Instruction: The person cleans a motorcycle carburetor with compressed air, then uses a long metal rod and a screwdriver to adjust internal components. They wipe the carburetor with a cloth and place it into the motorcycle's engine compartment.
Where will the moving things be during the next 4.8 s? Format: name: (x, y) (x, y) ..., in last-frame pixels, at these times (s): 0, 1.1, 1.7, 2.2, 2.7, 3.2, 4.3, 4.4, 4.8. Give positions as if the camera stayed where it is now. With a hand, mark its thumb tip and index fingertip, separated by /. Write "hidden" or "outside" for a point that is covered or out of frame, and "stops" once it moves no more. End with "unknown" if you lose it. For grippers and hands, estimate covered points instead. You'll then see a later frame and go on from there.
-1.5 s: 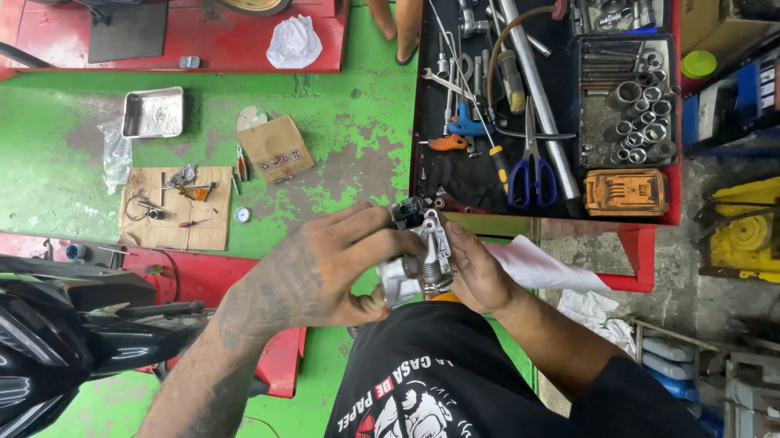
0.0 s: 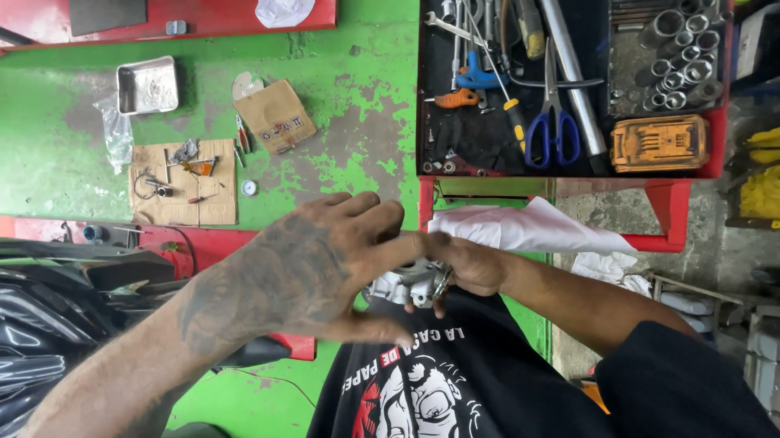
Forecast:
silver carburetor (throttle body with intake pipe): (412, 280) (418, 261) (411, 256) (407, 256) (441, 256) (443, 197) (409, 225) (395, 222) (350, 236)
left hand: (410, 346)/(421, 256) (397, 276)/(432, 247) (398, 290)/(413, 286) (417, 310)/(420, 304) (278, 292)/(284, 277) (368, 297)/(371, 294) (354, 292)/(343, 274) (360, 292)/(374, 267) (333, 265)/(351, 271)
right hand: (426, 244)/(379, 265) (429, 206)/(396, 210) (437, 258)/(405, 218) (413, 254)/(396, 227) (453, 228)/(389, 232) (427, 170)/(382, 200) (441, 242)/(422, 200) (423, 242)/(403, 206) (365, 239)/(359, 231)

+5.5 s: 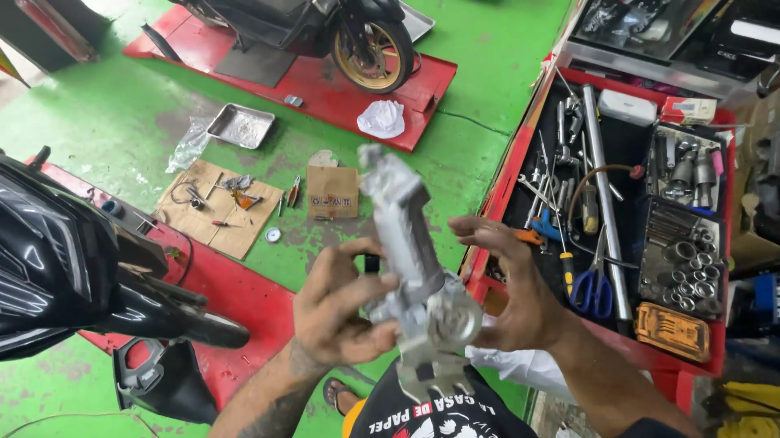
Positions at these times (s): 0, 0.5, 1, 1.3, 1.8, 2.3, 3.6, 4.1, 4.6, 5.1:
silver carburetor (throttle body with intake pipe): (417, 274) (428, 274) (429, 319) (425, 331) (423, 331) (422, 331) (419, 353) (420, 345) (420, 353) (418, 352)
small silver bolt: hidden hidden hidden hidden hidden hidden (338, 364) (397, 332) (400, 325) hidden
left hand: (393, 331)/(391, 280) (418, 266)/(417, 255) (427, 301)/(426, 302) (403, 306)/(398, 315) (401, 331)/(407, 324) (397, 332)/(406, 326) (341, 367)/(343, 358) (399, 340)/(403, 340) (407, 347)/(409, 352) (399, 341)/(402, 344)
right hand: (451, 340)/(473, 237) (444, 322)/(433, 235) (432, 337)/(419, 298) (428, 350)/(418, 310) (436, 348)/(426, 315) (435, 344)/(422, 316) (437, 360)/(422, 336) (434, 367)/(414, 337) (435, 376)/(413, 340) (430, 378)/(409, 343)

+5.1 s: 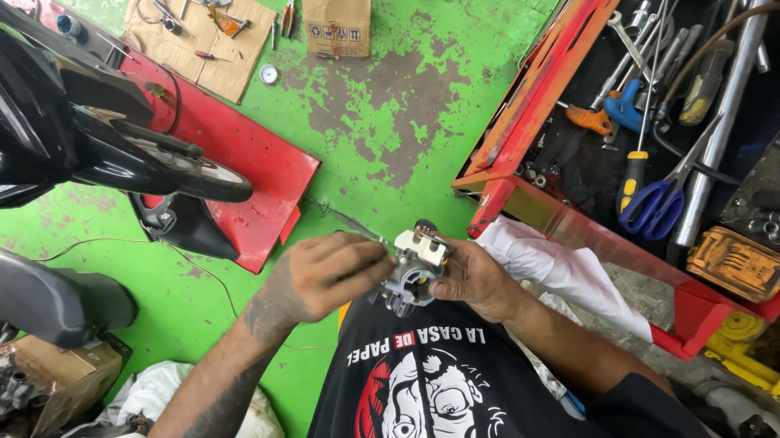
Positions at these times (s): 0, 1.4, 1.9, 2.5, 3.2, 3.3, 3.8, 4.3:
silver carburetor (throttle body with intake pipe): (413, 270) (443, 191) (401, 186) (206, 290) (121, 306) (133, 276) (220, 64) outside
left hand: (387, 269)/(391, 270) (453, 243)/(434, 232) (397, 225)/(383, 226) (218, 323)/(186, 329) (130, 337)/(110, 352) (140, 311)/(131, 314) (244, 105)/(214, 90) outside
right hand: (425, 293)/(407, 246) (455, 208)/(441, 194) (425, 191)/(415, 191) (227, 290)/(229, 276) (142, 305)/(150, 298) (152, 275)/(162, 277) (220, 62)/(234, 75) outside

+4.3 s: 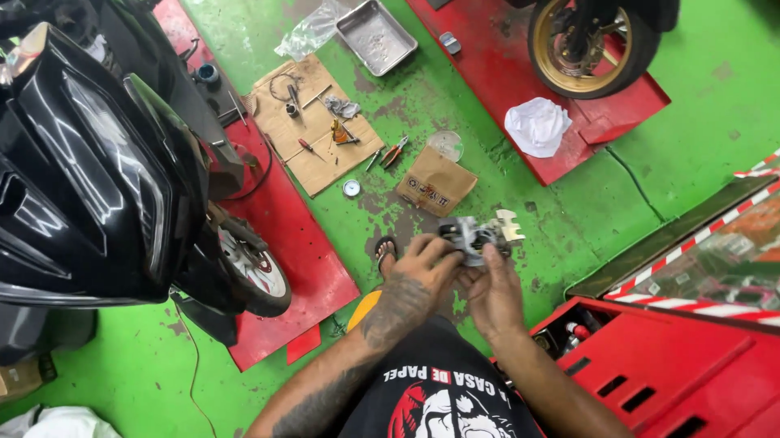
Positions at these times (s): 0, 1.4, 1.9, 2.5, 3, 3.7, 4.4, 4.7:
silver carburetor (throttle body with intake pipe): (478, 240) (482, 219) (460, 188) (430, 145) (459, 75) (506, 88) (481, 111) (482, 118)
long metal T-handle wrench: (338, 116) (338, 116) (343, 139) (306, 12) outside outside outside outside
left hand: (464, 265)/(460, 260) (344, 110)/(347, 111) (342, 136)/(338, 141) (312, 24)/(317, 28) outside outside outside outside
right hand: (489, 245)/(475, 242) (479, 215)/(476, 223) unknown

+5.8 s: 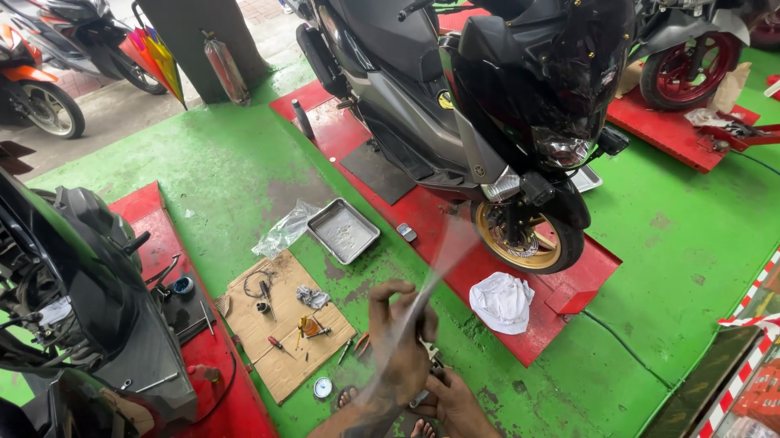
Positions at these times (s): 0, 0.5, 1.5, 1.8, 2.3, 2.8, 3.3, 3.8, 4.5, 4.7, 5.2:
silver carburetor (throttle body with intake pipe): (429, 367) (429, 366) (428, 361) (431, 359) (426, 367) (431, 365) (442, 362) (442, 337) (441, 341) (440, 333) (440, 352)
long metal T-handle wrench: (414, 319) (425, 319) (380, 323) (388, 335) (426, 320) (419, 331) (443, 309) (396, 355) (413, 343) (397, 325) (430, 315)
left hand: (401, 315)/(414, 305) (422, 311)/(426, 310) (364, 326)/(388, 311) (355, 337)/(379, 340) (408, 317)/(434, 323) (404, 307)/(423, 298) (418, 295)/(434, 294) (364, 368)/(354, 343) (413, 342)/(411, 317) (380, 315)/(397, 319) (422, 322)/(445, 320)
right hand: (419, 376)/(421, 375) (428, 371)/(422, 368) (430, 383)/(433, 364) (433, 383)/(436, 359) (429, 383)/(430, 373) (432, 364)/(435, 365) (438, 366)/(435, 361) (450, 351)/(450, 347) (444, 348)/(442, 345) (439, 350)/(436, 342) (443, 352)/(437, 353)

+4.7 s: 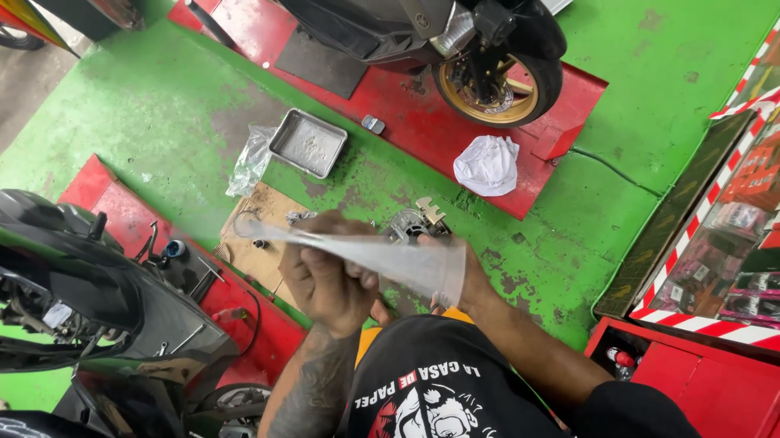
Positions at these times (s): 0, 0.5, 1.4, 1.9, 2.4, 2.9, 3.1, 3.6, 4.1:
silver carburetor (throttle body with intake pipe): (418, 224) (425, 240) (437, 233) (429, 237) (433, 230) (446, 222) (444, 222) (439, 223) (445, 229)
long metal T-handle wrench: (341, 245) (378, 220) (392, 204) (391, 220) (385, 216) (395, 216) (402, 214) (376, 255) (387, 293)
left hand: (317, 240)/(339, 238) (369, 232)/(397, 220) (378, 217)/(398, 194) (379, 228)/(388, 216) (371, 219)/(391, 222) (384, 229)/(413, 213) (380, 227)/(382, 205) (359, 239)/(389, 203) (353, 316)/(365, 294)
right hand: (419, 241)/(418, 232) (428, 240)/(423, 242) (431, 227)/(425, 210) (432, 231)/(422, 227) (428, 232)/(422, 226) (440, 227)/(431, 207) (435, 229)/(420, 225) (439, 222)/(436, 215) (442, 236)/(448, 225)

